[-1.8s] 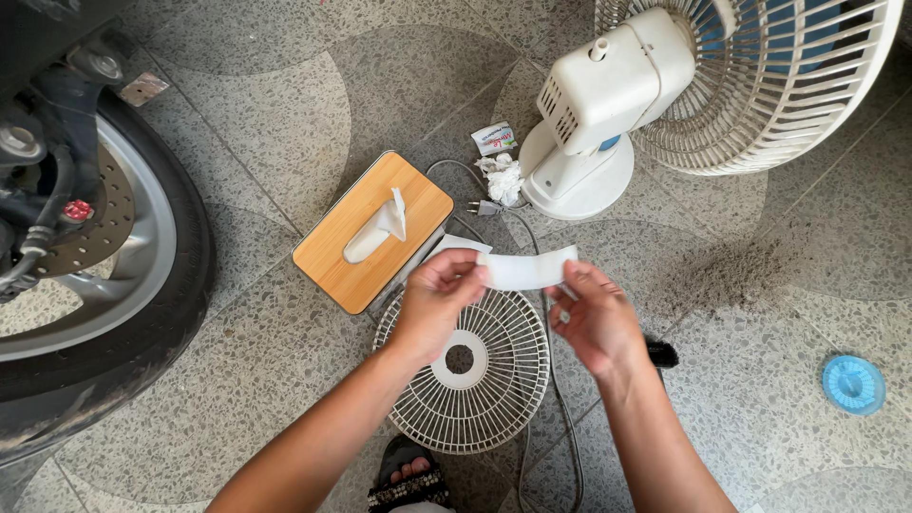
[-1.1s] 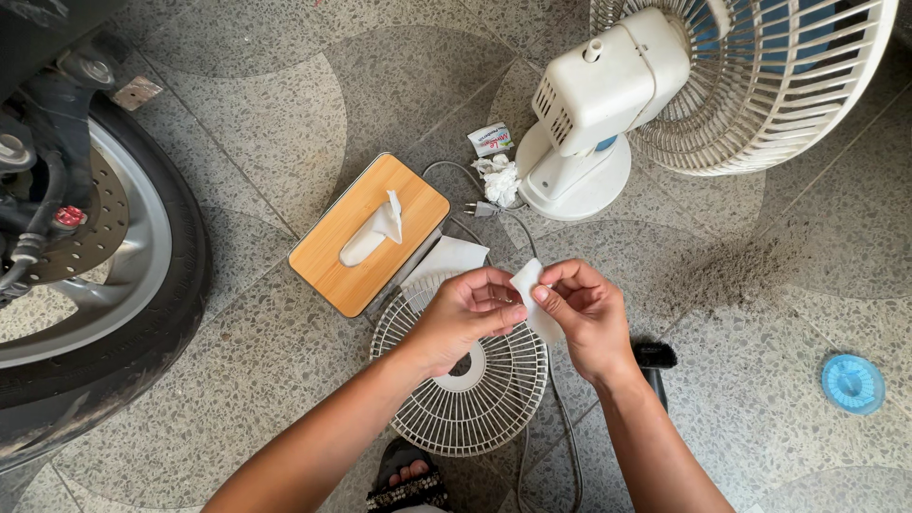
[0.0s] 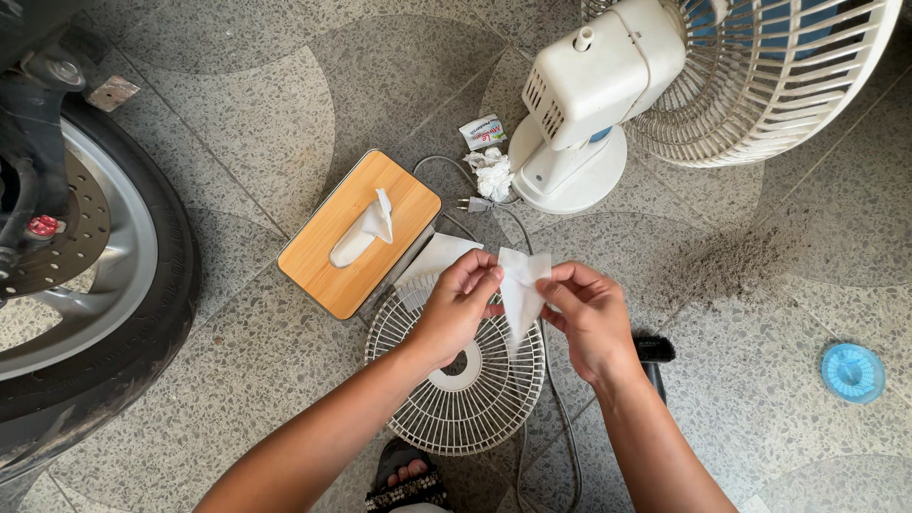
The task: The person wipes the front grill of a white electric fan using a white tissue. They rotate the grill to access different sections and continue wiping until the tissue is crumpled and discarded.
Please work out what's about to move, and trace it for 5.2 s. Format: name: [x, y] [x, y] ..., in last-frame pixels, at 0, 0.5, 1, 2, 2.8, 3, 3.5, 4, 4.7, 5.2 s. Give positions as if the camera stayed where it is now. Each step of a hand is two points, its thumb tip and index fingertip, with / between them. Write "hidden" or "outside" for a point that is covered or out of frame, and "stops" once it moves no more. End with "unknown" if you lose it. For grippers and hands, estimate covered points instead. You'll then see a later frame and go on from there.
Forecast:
left hand: [500, 273]/[504, 276] [528, 285]/[527, 281] [531, 280]/[533, 277] [523, 287]/[524, 280] [514, 280]/[514, 270] [513, 278]/[513, 272] [506, 286]/[512, 270] [507, 290]/[504, 274] [504, 293]/[506, 275] [483, 271]/[469, 253]
right hand: [543, 282]/[542, 285] [547, 284]/[549, 262] [541, 287]/[548, 251] [538, 286]/[555, 231] [559, 275]/[559, 281] [563, 275]/[560, 279] [561, 273]/[543, 271] [521, 293]/[528, 281] [542, 281]/[545, 270] [555, 270]/[551, 266]

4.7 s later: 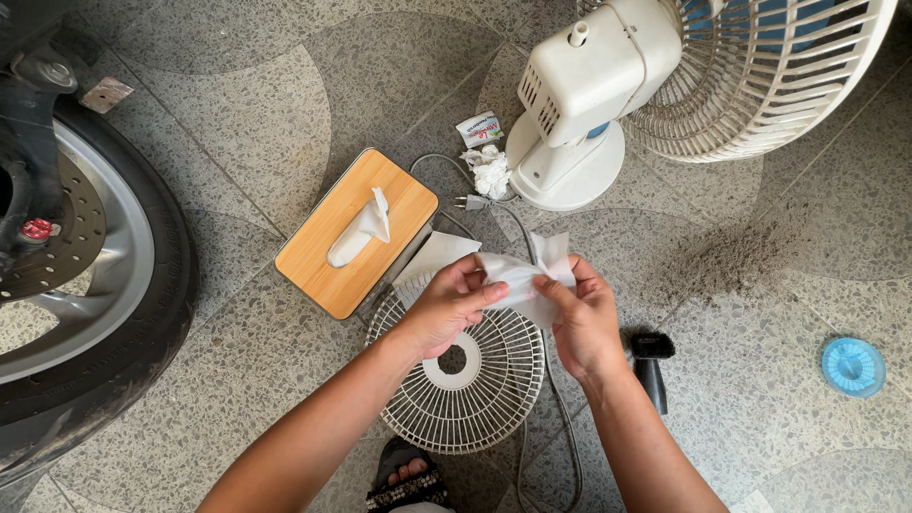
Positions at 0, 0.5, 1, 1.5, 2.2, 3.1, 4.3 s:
white wiping tissue: [527, 279] [515, 279] [509, 302] [517, 286] [510, 306] [531, 305] [546, 249]
detached round white fan grill: [455, 363] [455, 363] [455, 363] [455, 363] [455, 363] [475, 350] [492, 250]
left hand: [502, 291]/[504, 273] [481, 269]/[467, 251] [497, 288]/[480, 251] [493, 296]/[484, 275] [472, 300]/[478, 283] [385, 330]/[403, 347] [334, 218]/[363, 262]
right hand: [540, 278]/[544, 267] [553, 266]/[550, 263] [521, 298]/[520, 274] [515, 295]/[525, 280] [516, 299]/[513, 287] [542, 296]/[536, 284] [516, 313]/[547, 264]

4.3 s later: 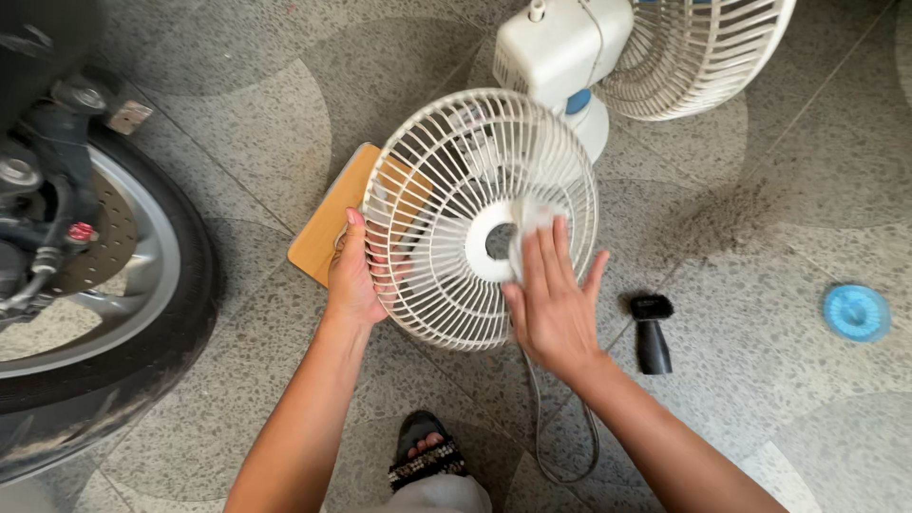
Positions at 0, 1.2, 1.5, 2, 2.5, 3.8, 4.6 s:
white wiping tissue: [534, 221] [451, 319] [447, 249] [466, 264] [563, 186] [473, 277] [493, 236]
detached round white fan grill: [480, 219] [489, 265] [511, 276] [498, 260] [497, 271] [461, 217] [445, 209]
left hand: [347, 209]/[374, 245] [417, 267]/[462, 238] [429, 270]/[474, 251] [412, 267]/[464, 245] [417, 285]/[459, 250] [369, 256]/[402, 209] [366, 253]/[400, 203]
right hand: [514, 283]/[536, 234] [467, 336]/[452, 326] [493, 265]/[481, 256] [504, 297]/[484, 285] [569, 203]/[562, 188] [496, 295]/[471, 296] [492, 275]/[486, 272]

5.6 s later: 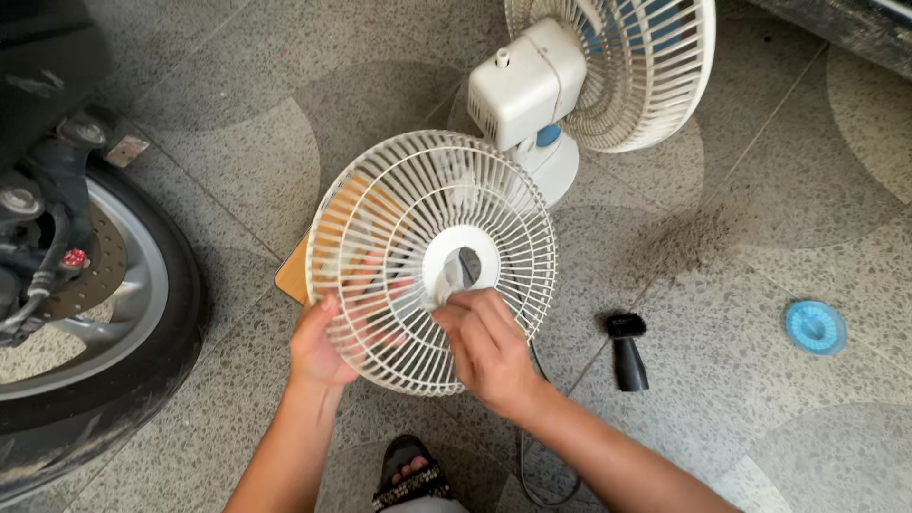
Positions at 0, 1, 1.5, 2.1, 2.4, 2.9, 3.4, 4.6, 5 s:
white wiping tissue: [450, 281] [410, 295] [484, 241] [491, 295] [487, 293] [473, 239] [470, 240] [499, 257] [516, 263]
detached round white fan grill: [432, 262] [464, 302] [466, 340] [464, 349] [458, 347] [448, 331] [427, 299] [465, 306] [470, 316]
left hand: [337, 297]/[374, 253] [422, 346]/[440, 330] [460, 377]/[474, 362] [457, 389]/[467, 381] [451, 385]/[469, 366] [449, 360]/[465, 342] [458, 366]/[450, 366] [465, 375]/[470, 355] [479, 326]/[481, 286]
right hand: [465, 315]/[456, 307] [452, 295]/[453, 291] [489, 242]/[487, 247] [495, 246]/[493, 265] [475, 303]/[459, 263] [485, 281]/[478, 245] [469, 272]/[470, 261] [499, 265]/[497, 260] [513, 243]/[514, 240]

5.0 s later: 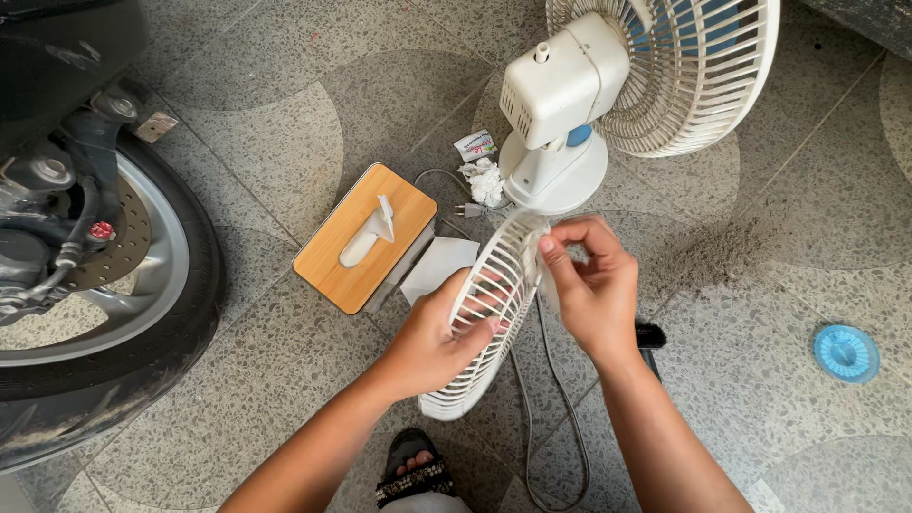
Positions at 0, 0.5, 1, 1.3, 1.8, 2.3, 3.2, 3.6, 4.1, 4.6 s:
white wiping tissue: [540, 259] [510, 266] [513, 296] [510, 264] [516, 283] [513, 255] [505, 288] [535, 286] [533, 287] [531, 295]
detached round white fan grill: [489, 311] [469, 270] [478, 282] [490, 271] [480, 272] [458, 268] [463, 277] [491, 261] [497, 267] [523, 269]
left hand: [498, 322]/[501, 281] [496, 327]/[497, 273] [479, 326]/[480, 289] [491, 335]/[491, 294] [482, 335]/[480, 299] [486, 347]/[484, 309] [505, 349]/[502, 298] [488, 332]/[488, 287] [502, 343]/[501, 296] [517, 347]/[520, 308]
right hand: [538, 238]/[540, 235] [506, 266]/[509, 251] [520, 292]/[520, 279] [520, 268]/[519, 255] [516, 284]/[519, 274] [507, 271]/[512, 256] [514, 296]/[516, 274] [531, 288]/[534, 278] [532, 296]/[535, 281] [539, 287]/[537, 273]

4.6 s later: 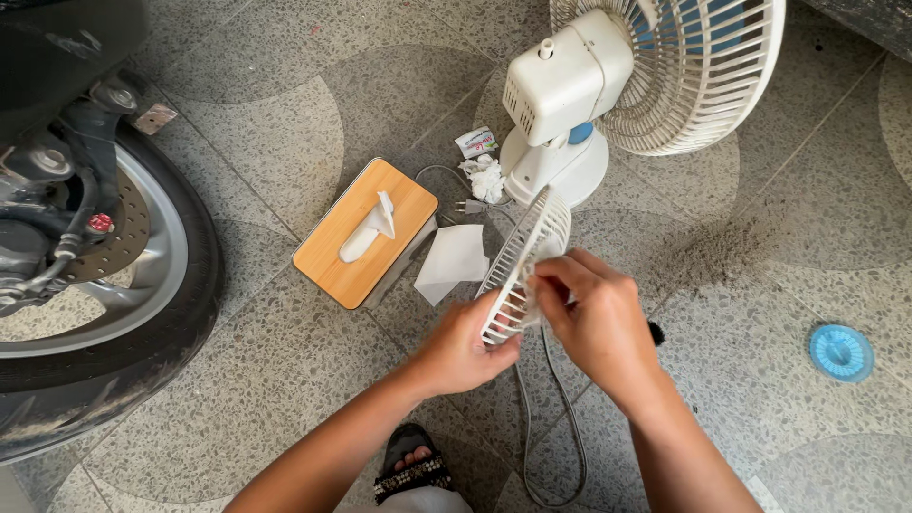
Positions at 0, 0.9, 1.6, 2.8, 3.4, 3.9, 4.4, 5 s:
white wiping tissue: [533, 292] [552, 248] [568, 271] [505, 282] [549, 299] [497, 252] [514, 296] [530, 230]
detached round white fan grill: [524, 266] [514, 269] [516, 285] [499, 306] [485, 301] [487, 314] [469, 311] [504, 300]
left hand: [518, 344]/[522, 305] [509, 340]/[515, 303] [505, 351]/[513, 310] [507, 340]/[500, 300] [488, 329]/[481, 296] [494, 346]/[488, 305] [455, 330]/[443, 283] [505, 315]/[473, 298]
right hand: [542, 284]/[539, 271] [539, 259]/[541, 247] [582, 269]/[577, 255] [515, 294]/[512, 277] [543, 287]/[543, 268] [516, 257]/[514, 249] [517, 288]/[517, 283] [528, 231]/[530, 212]

